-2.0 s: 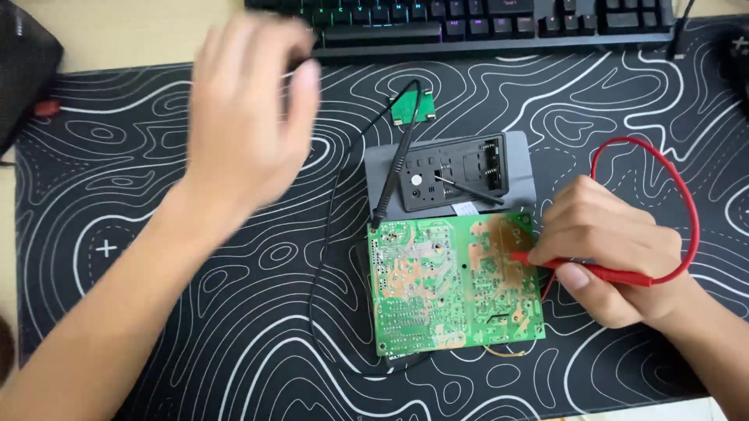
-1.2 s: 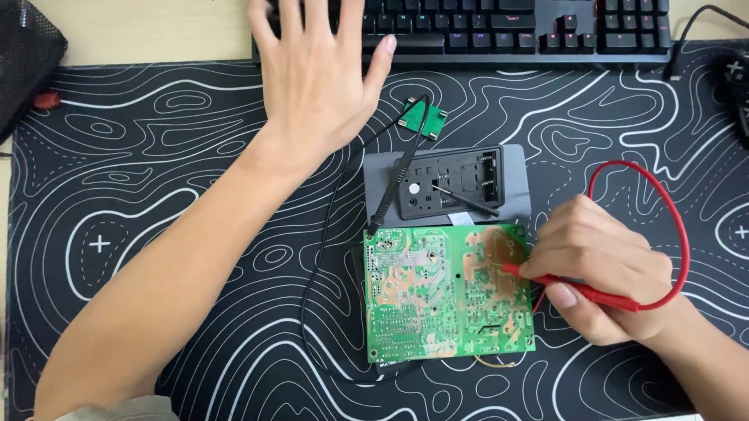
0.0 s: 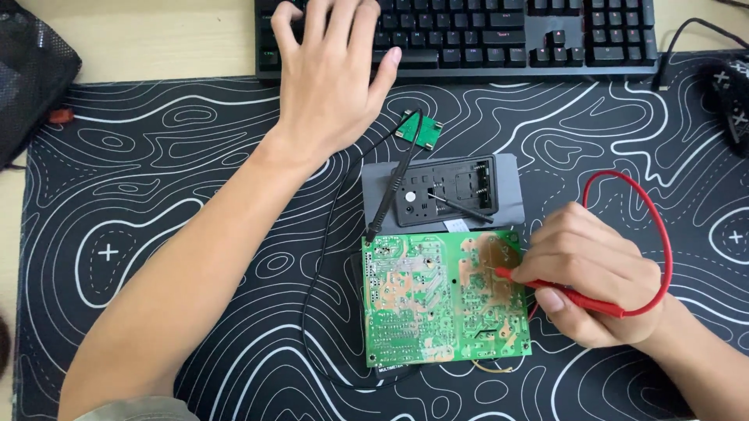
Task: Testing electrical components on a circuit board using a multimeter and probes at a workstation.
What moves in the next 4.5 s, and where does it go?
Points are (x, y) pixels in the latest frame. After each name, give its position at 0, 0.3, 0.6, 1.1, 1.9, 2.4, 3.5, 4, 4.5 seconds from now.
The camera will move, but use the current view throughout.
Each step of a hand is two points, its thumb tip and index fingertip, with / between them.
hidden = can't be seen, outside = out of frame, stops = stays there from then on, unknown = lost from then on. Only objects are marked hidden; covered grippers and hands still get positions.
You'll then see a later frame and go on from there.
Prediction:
left hand: (393, 47)/(372, 17) (406, 53)/(395, 12) (419, 53)/outside (364, 46)/outside (445, 53)/outside (388, 54)/(341, 1) (386, 48)/outside (491, 50)/(496, 1) unknown

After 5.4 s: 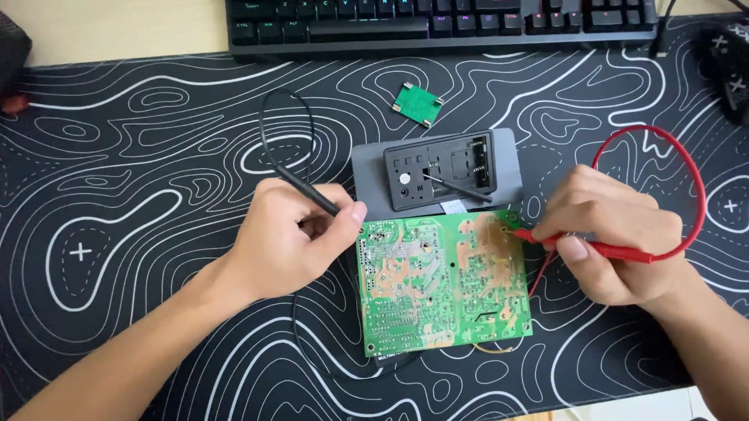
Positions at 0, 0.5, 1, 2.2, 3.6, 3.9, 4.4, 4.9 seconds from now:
red multimeter probe: (582, 246) (566, 255) (547, 246) (504, 276) (490, 296) (492, 300) (500, 301) (547, 304)
black multimeter probe: (316, 196) (307, 194) (299, 190) (305, 211) (303, 216) (301, 217) stops
large green circuit board: (444, 282) (432, 276) (428, 276) (440, 277) stops
left hand: (362, 209)/(336, 248) (355, 201)/(345, 243) (350, 197)/(346, 238) (358, 217)/(350, 252) (355, 219)/(351, 248) (355, 220)/(352, 248) (354, 219)/(353, 248) (355, 218)/(338, 263)
right hand: (563, 236)/(537, 238) (547, 247)/(522, 243) (523, 243)/(508, 233) (497, 283)/(468, 261) (490, 308)/(458, 277) (490, 309)/(458, 280) (498, 314)/(463, 285) (543, 310)/(503, 297)

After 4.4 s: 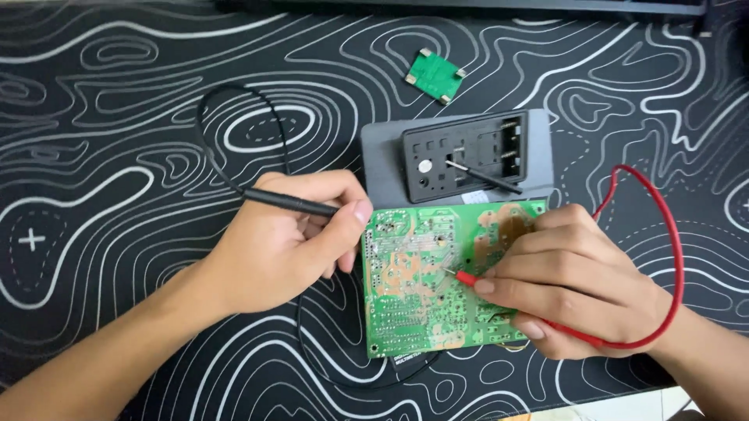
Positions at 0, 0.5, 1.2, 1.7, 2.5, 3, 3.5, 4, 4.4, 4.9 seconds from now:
red multimeter probe: (527, 309) (581, 315) (604, 292) (612, 278) (620, 287) (607, 292) (611, 278) (615, 274) (610, 274) (611, 268)
black multimeter probe: (304, 206) (301, 200) (291, 208) (292, 210) (294, 215) (290, 220) stops
left hand: (367, 210)/(363, 241) (368, 208)/(346, 259) (362, 208)/(338, 270) (361, 208)/(335, 260) stops
right hand: (525, 322)/(485, 288) (581, 324)/(528, 302) (597, 294)/(560, 285) (595, 272)/(570, 273) (608, 289)/(571, 282) (595, 287)/(559, 284) (596, 266)/(569, 273) (598, 258)/(571, 268) (594, 260)/(572, 269) (593, 250)/(571, 261)

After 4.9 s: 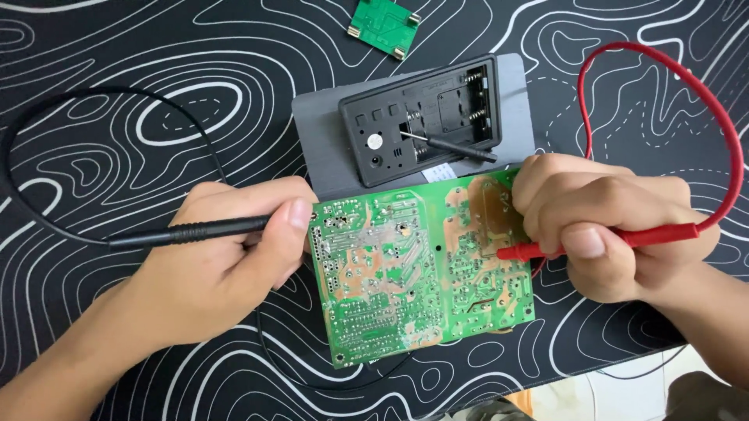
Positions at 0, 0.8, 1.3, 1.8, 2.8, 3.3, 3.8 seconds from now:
right hand: (574, 223)/(551, 235) (578, 227)/(548, 237) (568, 225)/(551, 240) (558, 227)/(543, 247) (570, 231)/(551, 246) (572, 236)/(549, 246) (575, 236)/(546, 242)

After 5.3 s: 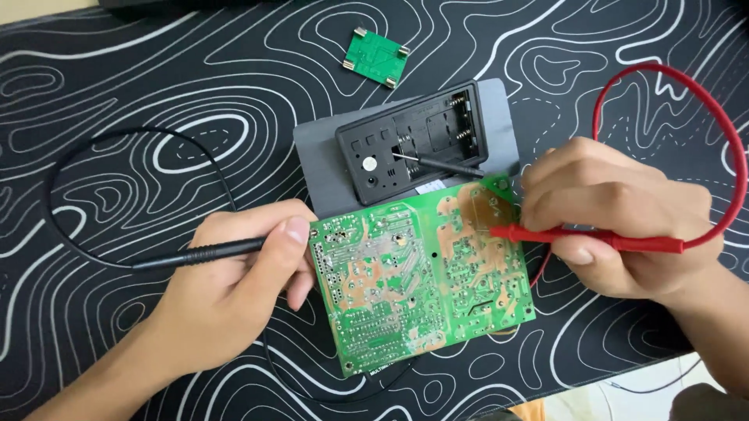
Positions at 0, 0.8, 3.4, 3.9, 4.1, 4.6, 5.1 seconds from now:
red multimeter probe: (584, 239) (536, 237) (523, 222) (523, 224) (526, 224) (521, 238) (493, 264)
black multimeter probe: (219, 250) (220, 253) (268, 176) (268, 176) (268, 176) (268, 176) (283, 163)
right hand: (566, 239)/(534, 220) (500, 239)/(481, 212) (489, 233)/(466, 203) (499, 231)/(473, 197) (501, 234)/(478, 199) (488, 243)/(475, 216) (471, 264)/(450, 247)

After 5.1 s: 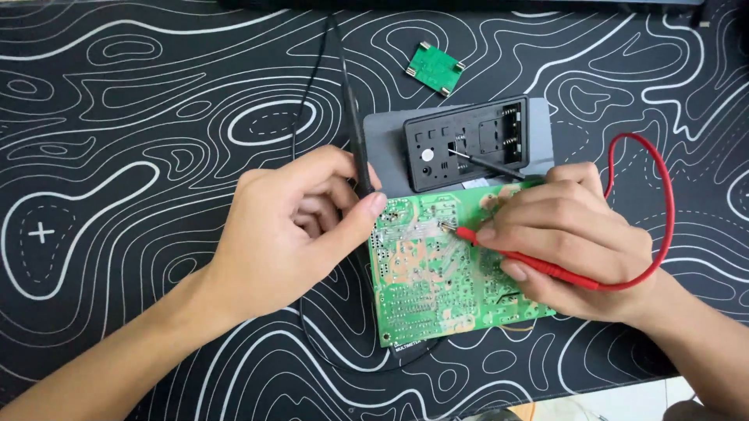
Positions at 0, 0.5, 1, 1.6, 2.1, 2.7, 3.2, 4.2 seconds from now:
red multimeter probe: (527, 261) (522, 261) (524, 254) (521, 272) (517, 278) (504, 279) (502, 273) (509, 268)
black multimeter probe: (358, 146) (301, 195) (299, 189) (300, 199) (296, 206) stops
left hand: (380, 209)/(373, 198) (358, 193)/(364, 208) (356, 192)/(356, 234) (357, 197)/(358, 240) (353, 199)/(360, 236) (356, 200)/(357, 241) stops
right hand: (505, 260)/(487, 243) (499, 258)/(482, 241) (503, 254)/(483, 233) (496, 256)/(468, 244) (481, 263)/(480, 245) (476, 271)/(463, 252) (477, 266)/(464, 248) (482, 263)/(469, 246)

